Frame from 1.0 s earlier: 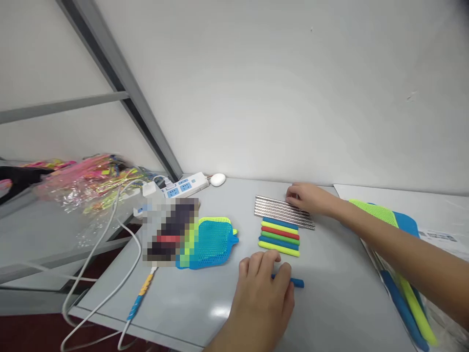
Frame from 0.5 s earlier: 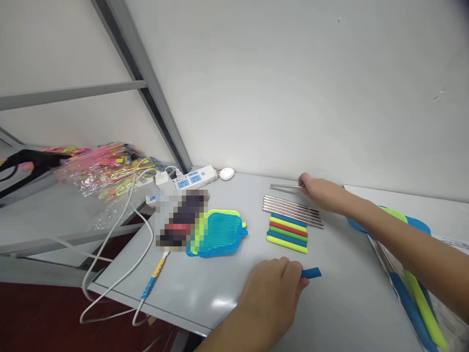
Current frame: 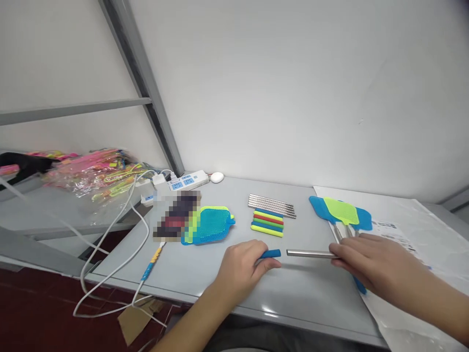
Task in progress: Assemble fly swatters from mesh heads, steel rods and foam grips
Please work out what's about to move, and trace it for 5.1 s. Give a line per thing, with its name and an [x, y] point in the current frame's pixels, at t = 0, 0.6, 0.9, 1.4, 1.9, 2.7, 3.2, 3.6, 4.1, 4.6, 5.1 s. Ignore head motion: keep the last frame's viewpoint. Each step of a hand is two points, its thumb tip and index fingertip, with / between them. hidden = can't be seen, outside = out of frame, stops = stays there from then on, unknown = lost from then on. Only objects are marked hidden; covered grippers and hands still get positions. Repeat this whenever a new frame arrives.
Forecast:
blue foam grip: [267, 254] [266, 264] [277, 269] [249, 264] [252, 268] [244, 275] [232, 279] hidden hidden hidden hidden
telescopic steel rod: [282, 209] [303, 262] [292, 268] [279, 263] [276, 268] [270, 274] [247, 268] [189, 236] [218, 230] [233, 233] [301, 267]
blue mesh swatter head: [213, 222] [213, 222] [213, 222] [213, 222] [213, 222] [213, 222] [213, 222] [213, 222] [208, 226] [330, 169] [359, 248]
left hand: [279, 259]/[263, 263] [273, 268]/[260, 271] [280, 275]/[265, 274] [215, 223]/[250, 232] [215, 222]/[253, 239] [244, 240]/[258, 263] [241, 272]/[235, 288] [187, 247]/[203, 259] [216, 242]/[226, 260] [231, 247]/[238, 262] [289, 276]/[294, 267]

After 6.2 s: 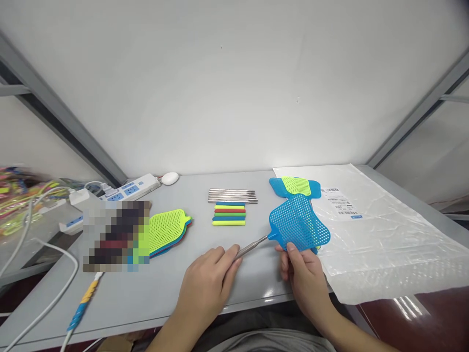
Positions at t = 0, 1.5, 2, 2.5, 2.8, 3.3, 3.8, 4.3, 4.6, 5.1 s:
blue foam grip: hidden hidden hidden [186, 335] [227, 334] [218, 339] [218, 346] outside outside [224, 351]
telescopic steel rod: [251, 246] [250, 252] [258, 246] [256, 265] [261, 278] [255, 286] [255, 287] [262, 293] stops
blue mesh swatter head: [298, 224] [299, 235] [304, 236] [293, 233] [293, 224] [296, 234] [292, 234] [299, 239] [299, 237] [304, 238]
left hand: [237, 263]/[239, 250] [231, 258]/[235, 248] [244, 254]/[240, 256] [256, 276]/[255, 293] [272, 262]/[284, 278] [273, 263]/[274, 290] [271, 264]/[272, 289] [276, 271]/[276, 291] [273, 268]/[277, 290] [272, 270]/[276, 297]

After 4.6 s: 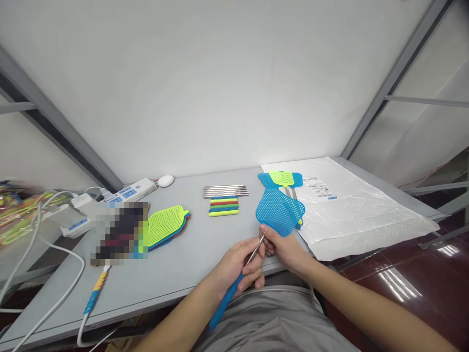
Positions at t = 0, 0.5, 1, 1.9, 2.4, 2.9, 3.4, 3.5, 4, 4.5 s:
blue foam grip: [225, 302] [225, 302] [228, 302] [231, 324] [236, 336] [235, 339] [227, 342] [229, 342] [223, 335] [223, 332]
telescopic steel rod: [254, 253] [253, 255] [252, 258] [268, 250] [269, 251] [271, 254] [275, 255] [275, 255] [272, 250] [283, 227]
blue mesh swatter head: [280, 211] [284, 212] [282, 207] [289, 207] [286, 203] [290, 201] [299, 210] [299, 209] [297, 204] [312, 180]
left hand: [261, 237]/[265, 253] [261, 239]/[264, 257] [261, 237]/[266, 256] [265, 252]/[268, 275] [266, 257]/[272, 283] [270, 264]/[274, 286] [269, 261]/[276, 289] [270, 263]/[275, 290] [268, 255]/[271, 280] [267, 252]/[272, 276]
right hand: [262, 224]/[267, 246] [265, 223]/[267, 243] [261, 229]/[266, 246] [268, 239]/[271, 260] [272, 247]/[272, 264] [278, 233]/[276, 243] [277, 235]/[284, 246] [280, 237]/[285, 250] [277, 232]/[278, 242] [271, 234]/[267, 249]

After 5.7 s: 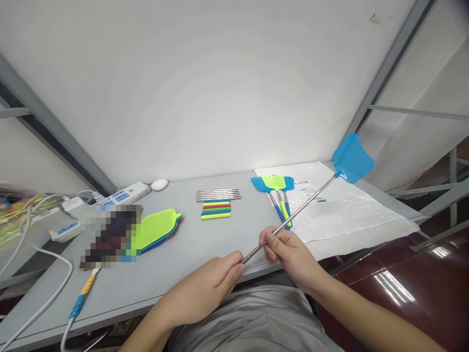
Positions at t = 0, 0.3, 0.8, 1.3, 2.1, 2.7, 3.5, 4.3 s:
blue foam grip: hidden hidden hidden [95, 216] [100, 277] [178, 262] [128, 260] [151, 268]
telescopic steel rod: [289, 219] [299, 214] [296, 216] [269, 205] [249, 209] [288, 235] [271, 233] [279, 235]
blue mesh swatter head: [353, 158] [405, 156] [468, 152] [427, 192] hidden hidden [357, 210] [344, 213]
left hand: [245, 266]/[234, 286] [223, 262]/[214, 274] [176, 268]/[170, 254] unknown
right hand: [267, 231]/[262, 247] [322, 193]/[312, 206] [354, 187]/[338, 200] [346, 189]/[333, 198] [256, 201]/[239, 214] [243, 241]/[230, 252] [287, 228]/[282, 229] [268, 237]/[268, 239]

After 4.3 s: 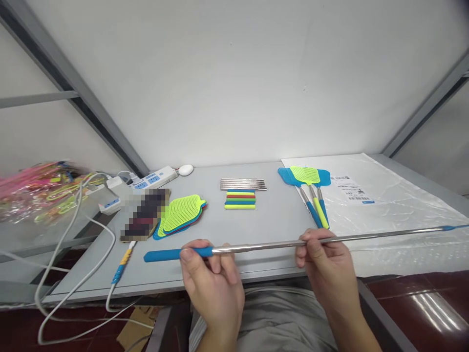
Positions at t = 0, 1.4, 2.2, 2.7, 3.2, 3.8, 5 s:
blue foam grip: [178, 254] [157, 247] [189, 236] [194, 253] [204, 252] [300, 243] [301, 203]
telescopic steel rod: [326, 240] [261, 236] [254, 227] [260, 242] [252, 242] [341, 213] [297, 192]
blue mesh swatter head: [460, 227] [394, 223] [339, 213] [348, 225] [319, 231] [393, 175] [279, 174]
left hand: [182, 250]/[204, 246] [175, 237]/[196, 239] [208, 223]/[215, 229] [192, 232]/[207, 247] [200, 232]/[220, 243] [299, 248]/[299, 238] [311, 214]/[311, 203]
right hand: [307, 238]/[306, 240] [334, 225]/[318, 230] [355, 220]/[339, 219] [342, 231]/[339, 227] [313, 233]/[310, 232] [306, 226]/[291, 233] [318, 216]/[319, 208]

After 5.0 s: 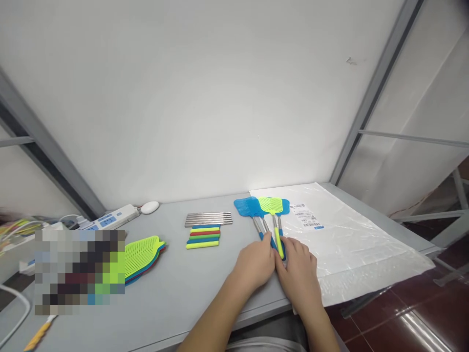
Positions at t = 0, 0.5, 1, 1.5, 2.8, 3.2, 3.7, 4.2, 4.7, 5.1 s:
blue foam grip: [262, 237] [268, 247] [267, 247] [269, 252] [268, 250] [268, 255] [268, 255] [268, 255] [268, 255] hidden
blue mesh swatter head: [248, 206] [245, 207] [244, 208] [244, 209] [243, 209] [238, 212] stops
lime green foam grip: [202, 244] [202, 244] [202, 244] [202, 244] [202, 244] [202, 244] [203, 249] [204, 268] [197, 251] [194, 283]
telescopic steel rod: [209, 213] [209, 213] [209, 213] [209, 213] [209, 213] [209, 213] [209, 213] [207, 196] [205, 177] [233, 265]
left hand: [269, 248]/[271, 235] [271, 251]/[273, 244] [276, 258]/[268, 243] [280, 251]/[267, 235] [278, 260]/[268, 240] [264, 259]/[260, 239] [194, 264]/[198, 256] [193, 273]/[192, 271] [181, 263]/[187, 261] [169, 299]/[178, 293]
right hand: [276, 249]/[279, 240] [276, 248]/[278, 236] [279, 247]/[282, 237] [281, 247]/[279, 239] [278, 247]/[280, 239] [278, 248]/[280, 239] [231, 222]/[230, 220] unknown

